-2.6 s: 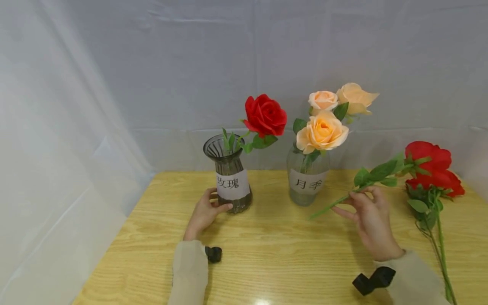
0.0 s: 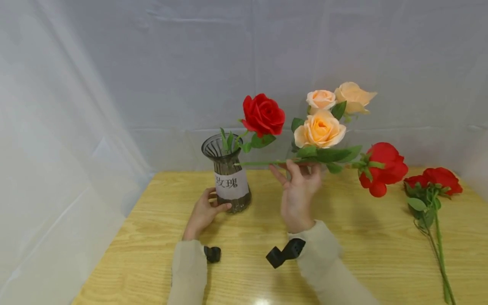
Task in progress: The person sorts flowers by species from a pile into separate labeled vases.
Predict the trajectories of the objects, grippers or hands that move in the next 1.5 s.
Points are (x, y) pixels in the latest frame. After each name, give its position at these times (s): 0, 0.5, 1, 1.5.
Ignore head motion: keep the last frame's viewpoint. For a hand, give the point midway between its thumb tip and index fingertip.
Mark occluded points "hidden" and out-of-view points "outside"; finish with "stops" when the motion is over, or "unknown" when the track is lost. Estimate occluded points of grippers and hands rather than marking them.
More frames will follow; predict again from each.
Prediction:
open red rose: (339, 161) (334, 161) (315, 137) (283, 105)
right hand: (286, 154) (276, 150) (255, 140) (241, 133)

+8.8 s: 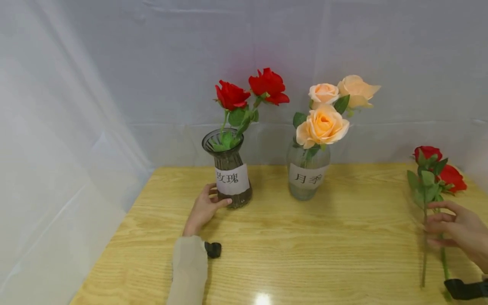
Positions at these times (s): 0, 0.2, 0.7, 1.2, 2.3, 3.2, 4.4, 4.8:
dark red rosebud: (425, 188) (421, 184) (417, 175) (415, 170) (397, 161) (383, 161) (361, 159) (353, 159)
right hand: (409, 211) (404, 206) (394, 197) (388, 192) (361, 177) (345, 172) (312, 164) (306, 156)

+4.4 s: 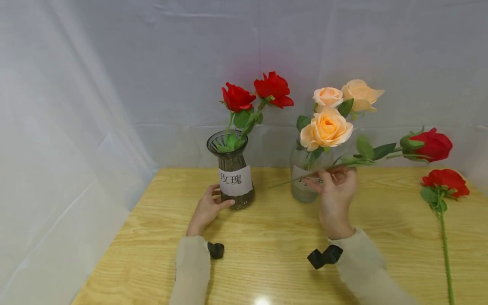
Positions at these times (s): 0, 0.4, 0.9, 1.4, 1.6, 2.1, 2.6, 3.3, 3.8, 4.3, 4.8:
dark red rosebud: (370, 158) (364, 159) (361, 167) (360, 170) (353, 168) (341, 156) (307, 130) (270, 98) (250, 111) (247, 116) (243, 122)
right hand: (316, 166) (309, 159) (303, 155) (300, 154) (292, 154) (271, 149) (252, 140) (238, 131) (229, 143) (234, 137) (237, 143)

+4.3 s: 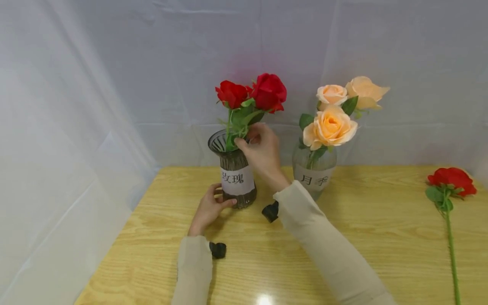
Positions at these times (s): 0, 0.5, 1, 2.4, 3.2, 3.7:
dark red rosebud: (249, 115) (245, 121) (241, 124) stops
right hand: (235, 136) (239, 143) (249, 150) (293, 183) (330, 188) (360, 193)

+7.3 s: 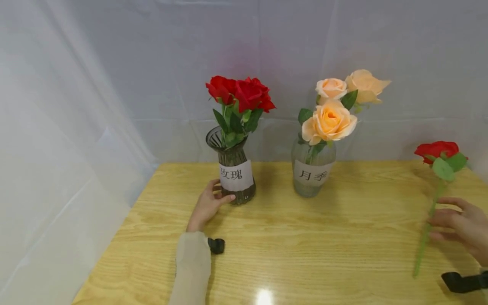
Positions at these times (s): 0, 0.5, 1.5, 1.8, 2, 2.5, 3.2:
red rose with light green stem: (439, 188) (434, 185) (428, 176) (419, 176) (414, 176) (403, 174) (388, 169)
right hand: (424, 205) (410, 200) (393, 194) (386, 193) (381, 191) (369, 188) (354, 181)

